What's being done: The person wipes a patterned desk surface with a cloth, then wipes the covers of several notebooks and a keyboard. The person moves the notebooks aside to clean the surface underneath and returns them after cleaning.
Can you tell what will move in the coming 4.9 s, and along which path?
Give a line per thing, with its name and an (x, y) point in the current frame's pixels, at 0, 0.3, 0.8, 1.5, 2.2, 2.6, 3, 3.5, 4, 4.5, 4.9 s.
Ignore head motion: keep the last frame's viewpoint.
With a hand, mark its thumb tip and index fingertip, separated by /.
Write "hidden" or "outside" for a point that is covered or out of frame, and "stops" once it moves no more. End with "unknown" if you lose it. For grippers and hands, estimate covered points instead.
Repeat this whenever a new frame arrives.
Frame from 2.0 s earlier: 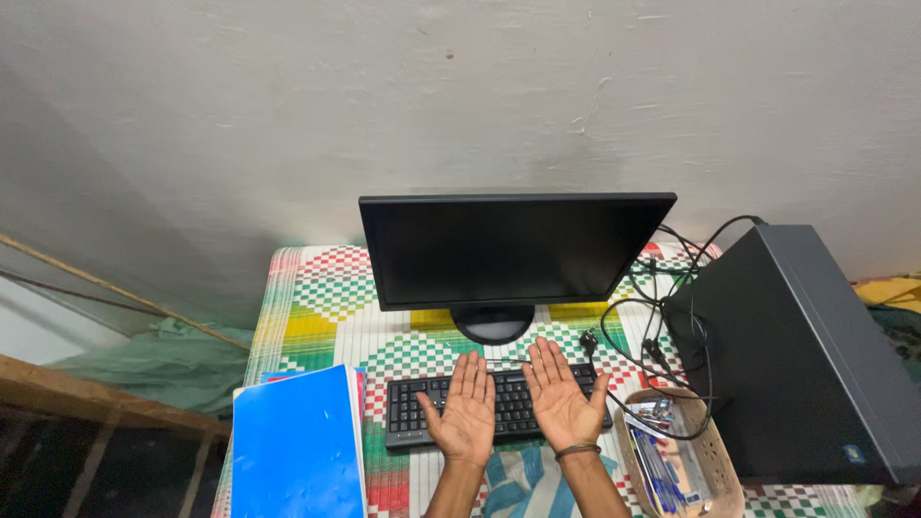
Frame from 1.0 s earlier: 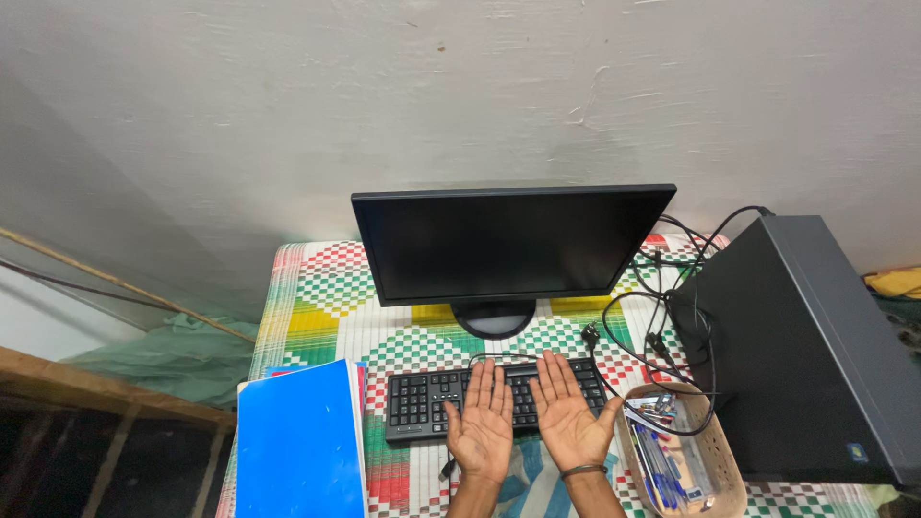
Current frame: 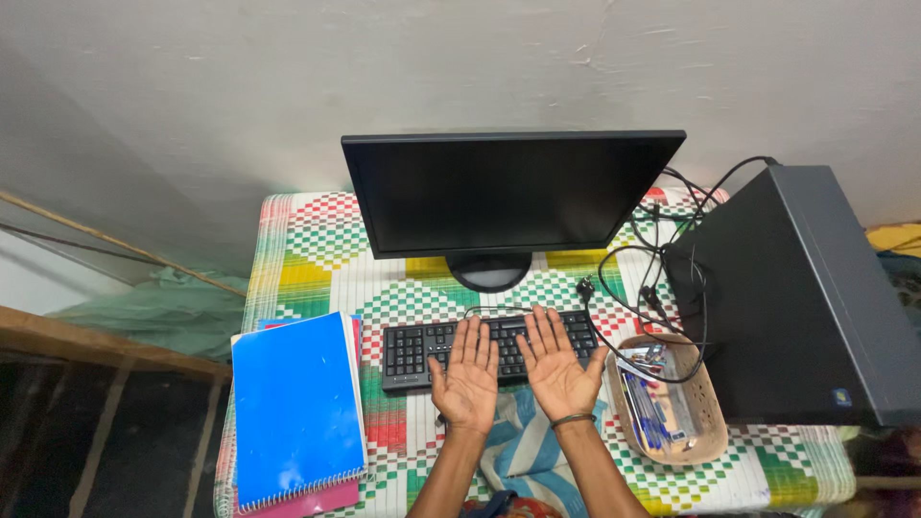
black keyboard: (498, 350) (498, 350) (498, 350) (481, 342) (493, 354) (531, 347) (567, 358) (579, 367) (556, 349) (534, 359) (534, 359)
stack of notebooks with blue top cover: (298, 409) (298, 409) (298, 409) (298, 409) (298, 409) (298, 409) (298, 409) (298, 409) (298, 409) (298, 409) (319, 385)
left hand: (428, 356)/(465, 320) (427, 355)/(464, 321) (453, 366)/(420, 335) (431, 350)/(393, 325) (421, 346)/(387, 339) (455, 302)/(433, 292) (532, 269)/(522, 254) (558, 278)/(547, 263) (487, 319)/(481, 293) (325, 343)/(301, 322) (291, 385)/(235, 377)
right hand: (611, 341)/(549, 309) (607, 340)/(549, 309) (505, 382)/(515, 352) (557, 345)/(596, 332) (602, 357)/(615, 356) (636, 396)/(653, 397) (607, 456)/(625, 457) (595, 466)/(617, 463) (585, 471)/(583, 432) (429, 368)/(428, 360) (348, 387)/(358, 380)

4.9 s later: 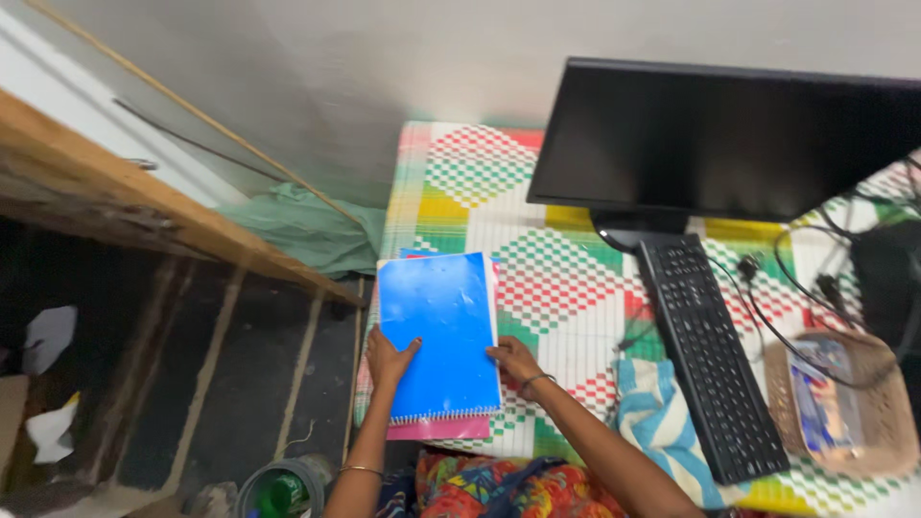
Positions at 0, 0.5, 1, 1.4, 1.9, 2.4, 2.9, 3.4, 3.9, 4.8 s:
stack of notebooks with blue top cover: (439, 335) (434, 338) (448, 336) (540, 336) (573, 336) (585, 333) stops
blue and white striped cloth: (662, 424) (662, 424) (662, 424) (662, 424) (662, 424) (661, 444) (758, 418) (512, 305) (456, 302) (423, 332)
left hand: (424, 334)/(368, 316) (418, 323)/(365, 326) (416, 316)/(403, 333) (510, 307)/(499, 314) (541, 321)/(520, 316) (528, 316)/(520, 299) (517, 357)/(508, 317) (464, 351)/(420, 306) (457, 383)/(414, 314) (382, 389)/(366, 333)
right hand: (484, 345)/(488, 339) (471, 349)/(474, 350) (483, 342)/(478, 344) (576, 344)/(565, 348) (614, 350)/(615, 350) (651, 456)/(673, 407) (823, 435)/(814, 405) (551, 296)/(530, 277) (456, 354)/(440, 312) (392, 372)/(401, 339)

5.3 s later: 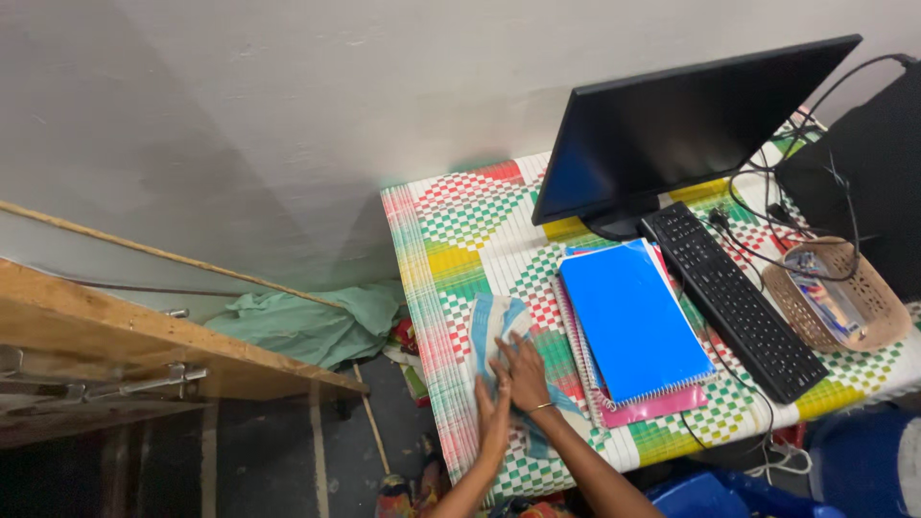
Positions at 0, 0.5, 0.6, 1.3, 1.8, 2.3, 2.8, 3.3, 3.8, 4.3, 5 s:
blue and white striped cloth: (507, 353) (524, 336) (525, 329) (523, 311) (508, 215) (486, 140) (430, 190) (473, 170) (455, 254) (472, 186) (444, 193)
left hand: (505, 378)/(479, 368) (558, 339)/(562, 338) (557, 335)/(566, 338) (497, 358)/(499, 361) (457, 321)/(439, 296) (458, 313)/(437, 288) (457, 324)/(439, 298) (459, 317)/(438, 292) (443, 327)/(440, 295) (454, 315)/(435, 290) (460, 299)/(440, 278)
right hand: (489, 360)/(496, 336) (504, 255)/(502, 242) (501, 259)/(494, 251) (488, 385)/(486, 342) (495, 282)/(495, 255) (481, 192)/(492, 171) (408, 244)/(402, 227) (487, 235)/(496, 214) (469, 360)/(480, 314) (481, 231)/(487, 209) (446, 289)/(436, 268)

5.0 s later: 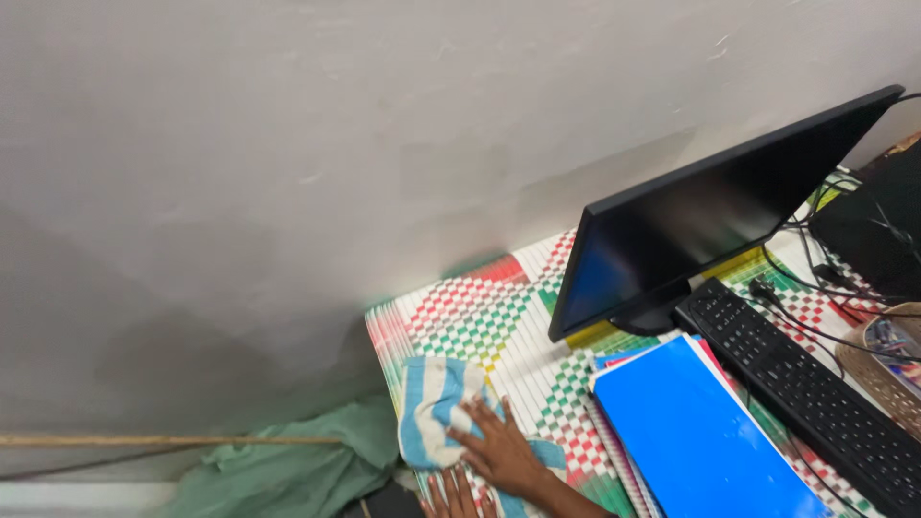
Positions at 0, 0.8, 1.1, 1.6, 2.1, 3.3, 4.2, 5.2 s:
blue and white striped cloth: (453, 417) (511, 301) (538, 314) (528, 436) (556, 488) (488, 426) (544, 510) (472, 412)
left hand: (483, 477)/(453, 450) (498, 469)/(463, 439) (489, 481)/(460, 450) (486, 499)/(458, 467) (484, 504)/(455, 470) (482, 507)/(453, 472) (480, 504)/(453, 470) (476, 503)/(460, 483)
right hand: (462, 457)/(447, 428) (506, 327)/(500, 300) (528, 346)/(530, 316) (517, 487)/(516, 447) (561, 456)/(583, 406) (471, 460)/(484, 406) outside/(522, 502) (454, 447)/(460, 407)

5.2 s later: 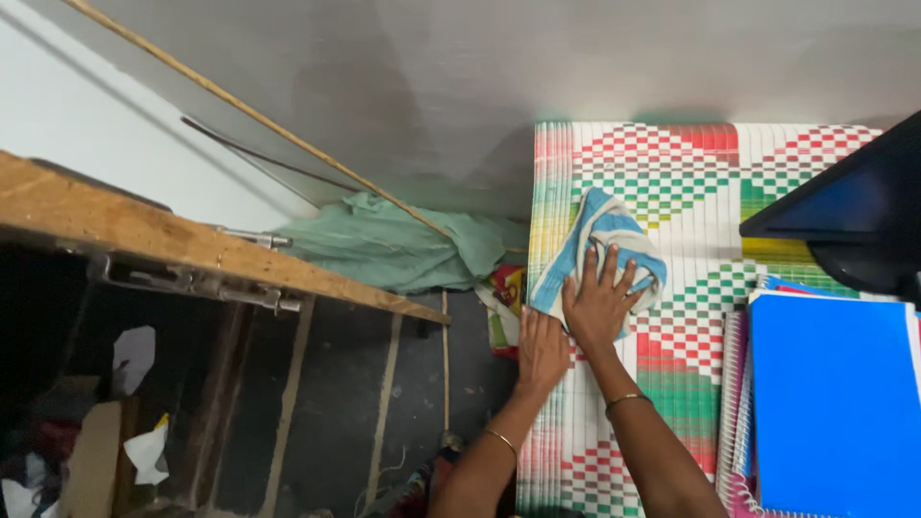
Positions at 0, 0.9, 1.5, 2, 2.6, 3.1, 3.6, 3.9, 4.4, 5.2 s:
blue and white striped cloth: (602, 259) (601, 262) (597, 256) (663, 312) (651, 303) (641, 345) (642, 303) (621, 268) (639, 226) (682, 234)
left hand: (568, 331)/(560, 310) (419, 315)/(410, 311) (590, 335)/(561, 297) (597, 340)/(578, 299) (590, 338)/(579, 293) (598, 335)/(582, 292) (593, 337)/(583, 291) (597, 337)/(583, 291) (602, 333)/(587, 294) (602, 331)/(588, 296)
right hand: (568, 280)/(592, 249) (572, 280)/(595, 250) (585, 281)/(591, 248) (636, 358)/(663, 327) (610, 271)/(643, 241) (608, 321)/(632, 290) (616, 280)/(635, 247) (585, 262)/(585, 228) (596, 210)/(613, 178) (655, 216)/(678, 179)

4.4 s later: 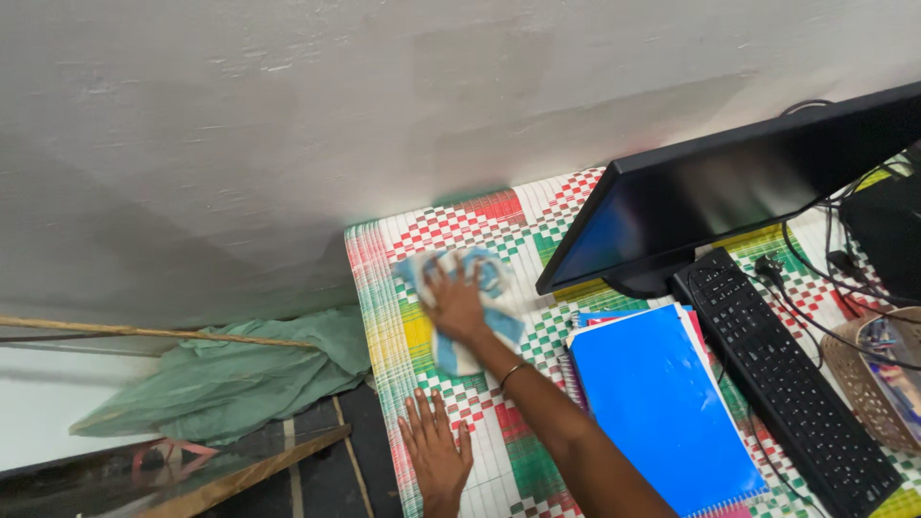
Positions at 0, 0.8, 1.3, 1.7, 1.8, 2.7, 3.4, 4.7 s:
blue and white striped cloth: (463, 302) (502, 295) (505, 383) (518, 448) (526, 463) (507, 440) (735, 383) (675, 418)
right hand: (420, 301)/(426, 266) (475, 286)/(479, 250) (472, 385)/(466, 341) (483, 450)/(478, 406) (495, 469)/(486, 421) (481, 445)/(480, 397) (759, 373)/(767, 360) (631, 406)/(645, 375)

